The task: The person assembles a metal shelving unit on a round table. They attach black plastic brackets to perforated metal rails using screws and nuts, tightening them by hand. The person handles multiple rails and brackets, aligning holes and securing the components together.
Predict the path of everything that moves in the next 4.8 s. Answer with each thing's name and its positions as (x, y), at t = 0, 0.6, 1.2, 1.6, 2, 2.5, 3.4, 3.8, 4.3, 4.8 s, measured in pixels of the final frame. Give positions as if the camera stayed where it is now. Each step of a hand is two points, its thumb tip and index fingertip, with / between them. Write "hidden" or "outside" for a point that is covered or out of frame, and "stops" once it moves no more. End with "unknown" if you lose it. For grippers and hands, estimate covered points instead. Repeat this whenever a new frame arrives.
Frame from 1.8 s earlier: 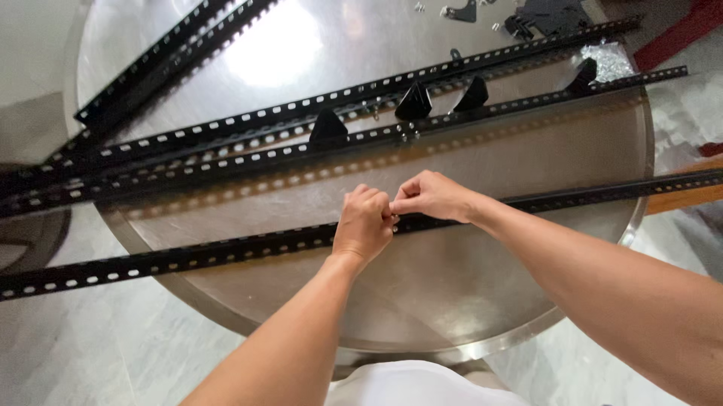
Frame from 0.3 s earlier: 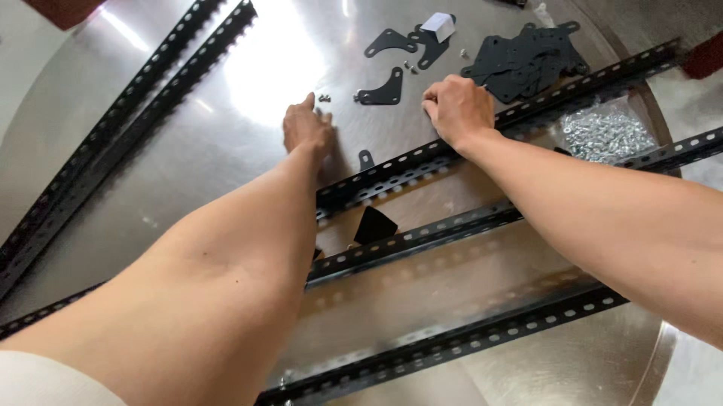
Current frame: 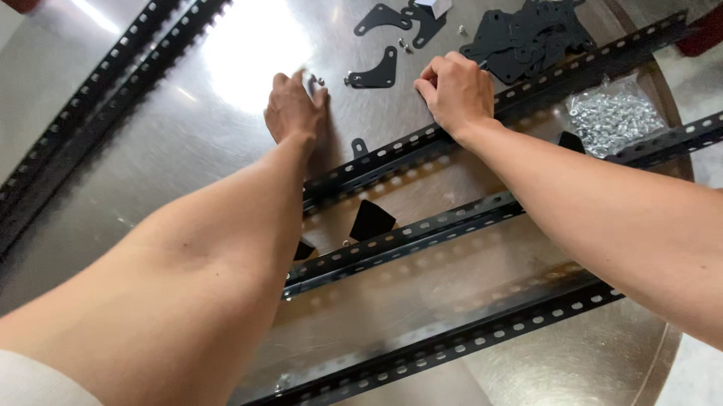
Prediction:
long bolted black perforated rail: (282, 396) (282, 396) (282, 396) (282, 396) (298, 336) (305, 372) outside outside stops
left hand: (324, 93)/(310, 72) (311, 119)/(309, 115) (251, 381)/(256, 364) (237, 389)/(227, 342) (243, 332)/(255, 321) (248, 362)/(255, 357) outside/(268, 399) (257, 345)/(268, 319) (354, 325)/(368, 317) (393, 243)/(408, 248)
right hand: (417, 82)/(427, 82) (429, 81)/(435, 81) (265, 377)/(265, 377) outside outside outside outside (359, 388)/(349, 375) (376, 357)/(372, 336) (405, 283)/(406, 261)

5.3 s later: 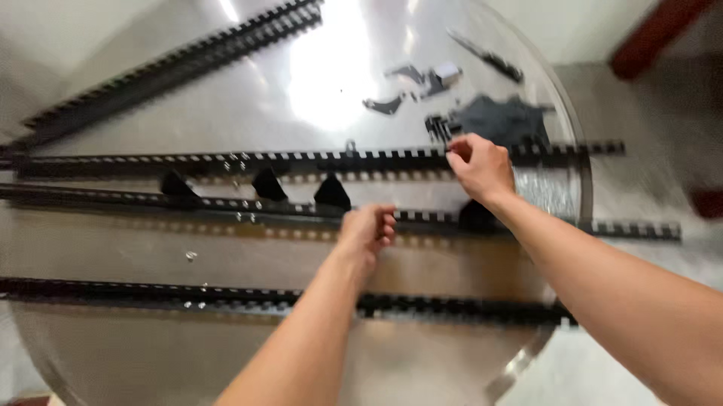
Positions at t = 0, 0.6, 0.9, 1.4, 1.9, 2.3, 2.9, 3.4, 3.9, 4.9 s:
long bolted black perforated rail: (194, 297) (194, 297) (194, 297) (194, 297) (194, 297) (194, 297) (194, 297) (194, 297) (194, 297) (217, 282)
left hand: (389, 207)/(392, 211) (386, 186)/(395, 186) (388, 177)/(396, 176) (361, 189)/(370, 184) (290, 224)/(297, 216) (233, 289)/(233, 272) (190, 304)/(201, 299) (221, 267)/(231, 257) (200, 230)/(212, 232) (232, 274)/(240, 272)
right hand: (449, 154)/(452, 146) (449, 148)/(450, 142) (419, 122)/(424, 112) (414, 104)/(413, 99) (327, 171)/(317, 170) (238, 277)/(231, 275) (191, 297)/(190, 308) (236, 252)/(231, 261) (293, 277)/(295, 271) (227, 282)/(236, 277)

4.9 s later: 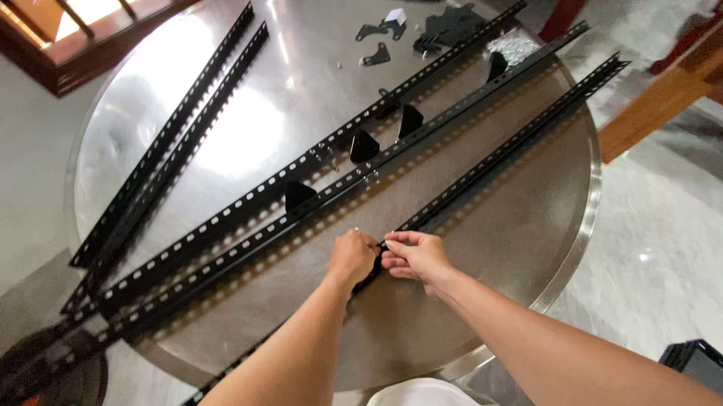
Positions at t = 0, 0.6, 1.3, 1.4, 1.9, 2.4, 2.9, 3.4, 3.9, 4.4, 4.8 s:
long bolted black perforated rail: (384, 248) (387, 249) (401, 247) (401, 247) (401, 247) (406, 242) (396, 241) (389, 239) (392, 240) (401, 243) (401, 241)
left hand: (375, 248)/(376, 245) (378, 250)/(384, 246) (349, 230)/(359, 221) (355, 230)/(361, 224) (392, 220)/(381, 198) (407, 260)/(394, 241) (387, 258)/(388, 257) (380, 247)/(383, 248) (383, 245)/(391, 247) (386, 246)/(391, 249) (389, 244)/(395, 253)
right hand: (390, 243)/(387, 240) (390, 245)/(393, 251) (437, 230)/(438, 237) (434, 230)/(437, 240) (393, 241)/(395, 223) (439, 245)/(438, 247) (430, 251)/(424, 255) (426, 236)/(429, 232) (409, 257)/(407, 253) (407, 260)/(406, 253) (405, 262)/(405, 260)

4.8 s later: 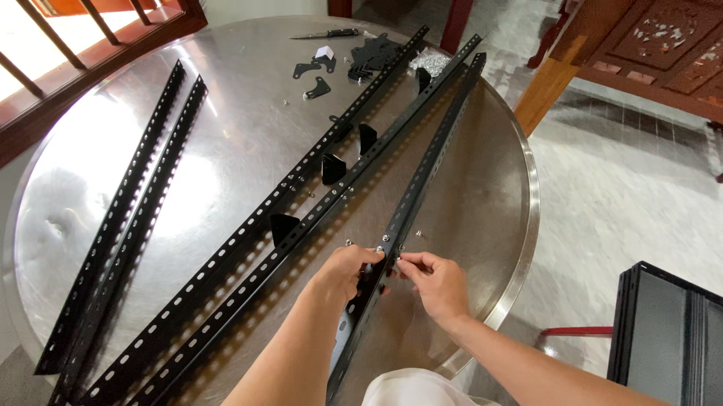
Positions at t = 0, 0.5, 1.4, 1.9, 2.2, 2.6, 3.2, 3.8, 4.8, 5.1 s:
left hand: (380, 252)/(387, 260) (381, 252)/(386, 259) (381, 254)/(389, 264) (379, 251)/(384, 258) (381, 252)/(386, 260) (380, 251)/(384, 258) (377, 255)/(383, 261) (378, 256)/(385, 264) (381, 282)/(384, 258) (368, 299)/(346, 287)
right hand: (401, 263)/(400, 262) (404, 263)/(403, 256) (407, 266)/(402, 260) (411, 274)/(406, 260) (408, 274)/(402, 259) (408, 271)/(402, 263) (396, 266)/(399, 266) (397, 266)/(402, 268) (406, 237)/(396, 253) (407, 227)/(400, 233)

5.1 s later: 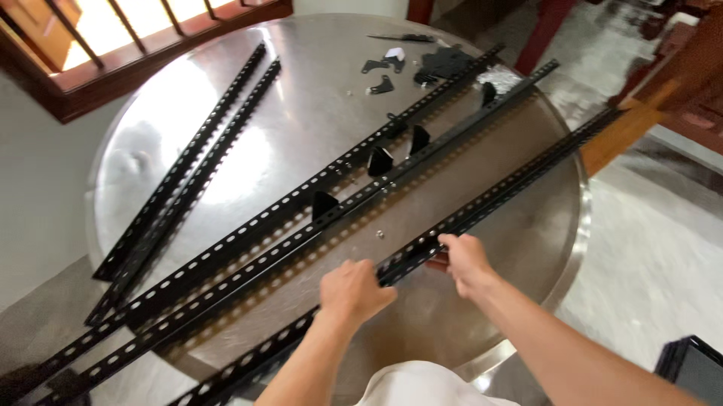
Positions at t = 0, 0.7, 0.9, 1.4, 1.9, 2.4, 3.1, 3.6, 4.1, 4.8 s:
long bolted black perforated rail: (424, 248) (392, 218) (388, 219) (399, 209) stops
short black perforated rail: (179, 156) (179, 156) (179, 156) (165, 148) (62, 152) (88, 138) (209, 157) (340, 337) (298, 359) (273, 378)
short black perforated rail: (185, 186) (185, 186) (185, 186) (185, 186) (162, 159) (183, 138) (476, 177) (553, 222) (557, 178) (524, 173)
left hand: (387, 292)/(368, 276) (342, 276)/(332, 248) (330, 271)/(319, 254) (195, 240)/(164, 223) (187, 217)/(190, 206) (162, 241)/(161, 234) (291, 257)/(292, 243) (310, 342)/(309, 309) (219, 401)/(218, 351) (313, 330)/(312, 318)
right hand: (440, 236)/(432, 240) (414, 217)/(413, 212) (383, 221)/(377, 219) (297, 219)/(295, 221) (219, 193)/(232, 201) (245, 115)/(239, 131) (481, 137)/(471, 144) (564, 192)/(561, 190) (550, 176)/(549, 168) (527, 177)/(528, 170)

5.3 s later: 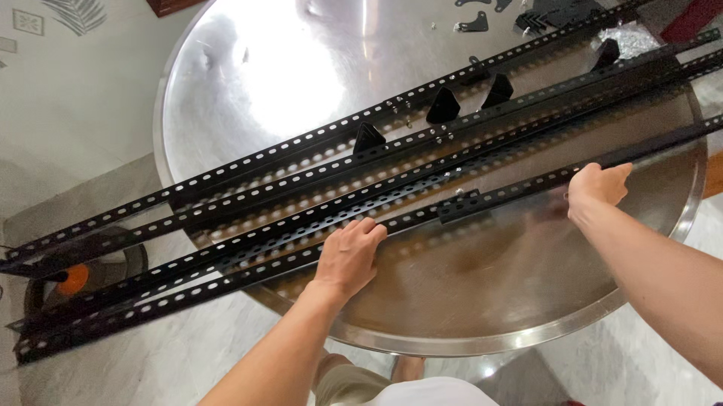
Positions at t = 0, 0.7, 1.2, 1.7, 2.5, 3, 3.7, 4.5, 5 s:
short black perforated rail: (254, 274) (239, 282) (251, 278) (270, 273) (276, 272) (275, 278) stops
short black perforated rail: (599, 166) (581, 166) (582, 171) (598, 157) (596, 159) (593, 166) stops
left hand: (370, 255)/(381, 238) (347, 269)/(357, 252) (390, 247)/(409, 207) (422, 234)/(435, 221) (418, 247)/(431, 219) (425, 246)/(432, 230) (423, 243)/(422, 219) (425, 244)/(435, 225) (424, 245)/(438, 232)
right hand: (598, 174)/(626, 166) (582, 164)/(593, 170) (567, 172)/(608, 170) (484, 216)/(485, 204) (451, 217)/(455, 208) (459, 211)/(459, 199) (488, 200)/(485, 193) (484, 200)/(489, 178) (461, 215)/(464, 211)

